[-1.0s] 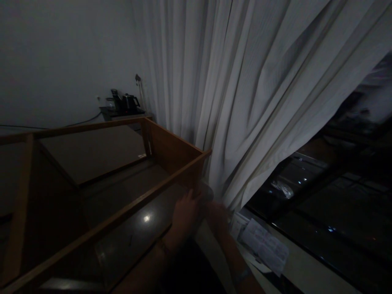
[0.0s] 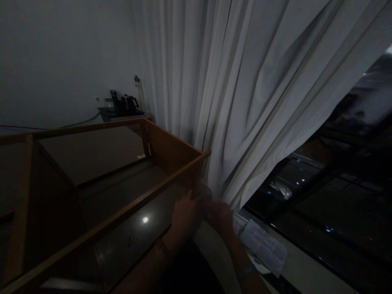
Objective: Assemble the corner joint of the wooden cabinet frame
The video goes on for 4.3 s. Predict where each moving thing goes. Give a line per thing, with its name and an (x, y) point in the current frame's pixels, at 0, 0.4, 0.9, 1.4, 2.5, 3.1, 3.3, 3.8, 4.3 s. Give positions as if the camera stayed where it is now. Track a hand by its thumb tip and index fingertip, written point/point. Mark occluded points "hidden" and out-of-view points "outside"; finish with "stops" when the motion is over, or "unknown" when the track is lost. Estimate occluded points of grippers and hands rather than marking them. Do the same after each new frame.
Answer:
right hand: (208, 209)/(203, 204) (206, 207)/(203, 208) (204, 206)/(204, 210) (203, 204)/(201, 210) (203, 211)/(203, 208) (206, 204)/(201, 207) (207, 203)/(203, 210) (206, 202)/(200, 211) (207, 202)/(199, 211)

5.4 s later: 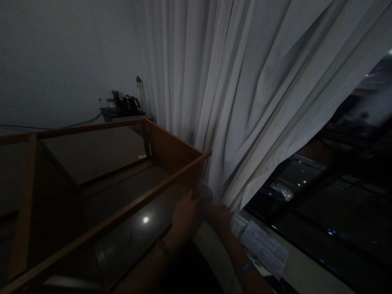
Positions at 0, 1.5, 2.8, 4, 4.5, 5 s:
right hand: (206, 209)/(202, 206) (204, 206)/(202, 213) (205, 205)/(203, 208) (207, 204)/(203, 211) (205, 207)/(203, 207) (205, 205)/(200, 213)

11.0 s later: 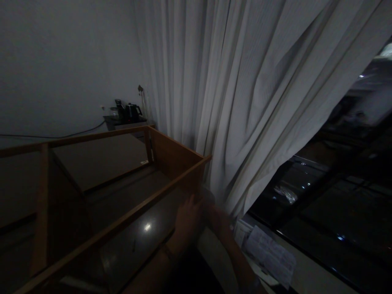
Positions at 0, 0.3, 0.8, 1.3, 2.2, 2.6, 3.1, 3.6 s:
small screwdriver: (214, 219) (215, 219) (213, 221) (216, 219) (216, 229) (217, 231) (214, 223) (214, 220)

